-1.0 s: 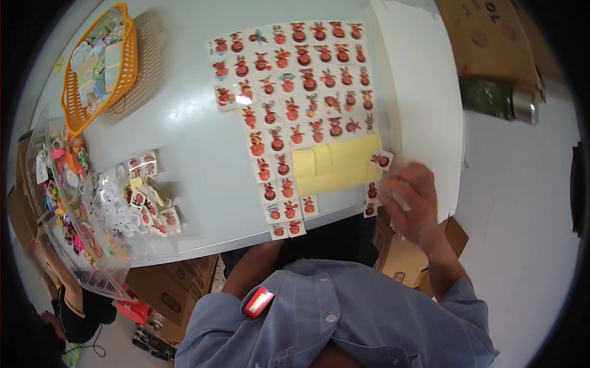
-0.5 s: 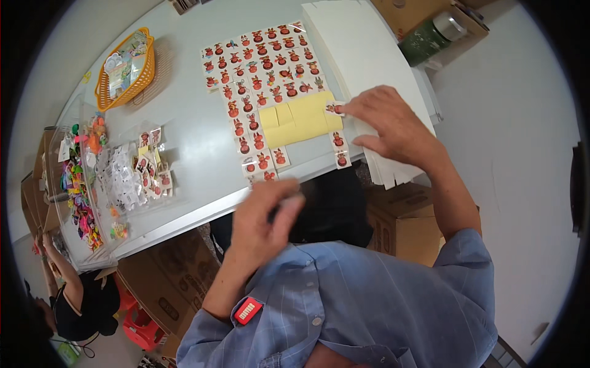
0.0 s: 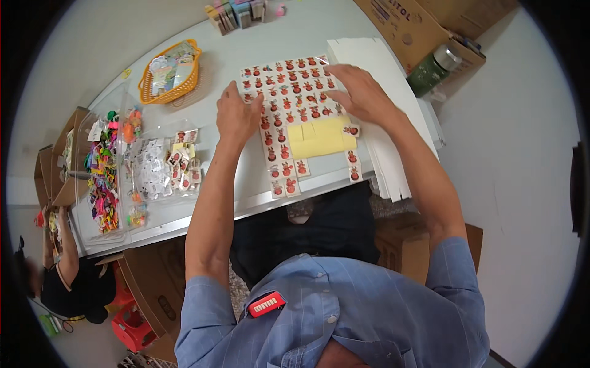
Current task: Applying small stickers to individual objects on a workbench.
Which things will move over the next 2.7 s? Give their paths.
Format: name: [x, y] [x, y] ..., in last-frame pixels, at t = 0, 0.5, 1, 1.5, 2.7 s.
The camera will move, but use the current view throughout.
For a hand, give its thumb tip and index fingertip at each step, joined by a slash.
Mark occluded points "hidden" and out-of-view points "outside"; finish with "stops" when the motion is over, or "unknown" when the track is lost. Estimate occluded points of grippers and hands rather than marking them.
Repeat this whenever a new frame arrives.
sheet of red cartoon stickers with yellow backing: [299, 110] [306, 119] [303, 122] [300, 108] [296, 101]
left hand: [263, 96]/[237, 81] [253, 85]/[252, 72] [254, 84]/[252, 78] [262, 62]/[263, 47] [300, 138]/[301, 116]
right hand: [335, 91]/[330, 68] [327, 73]/[318, 59] [322, 71]/[321, 62] [329, 62]/[324, 44] [342, 138]/[332, 115]

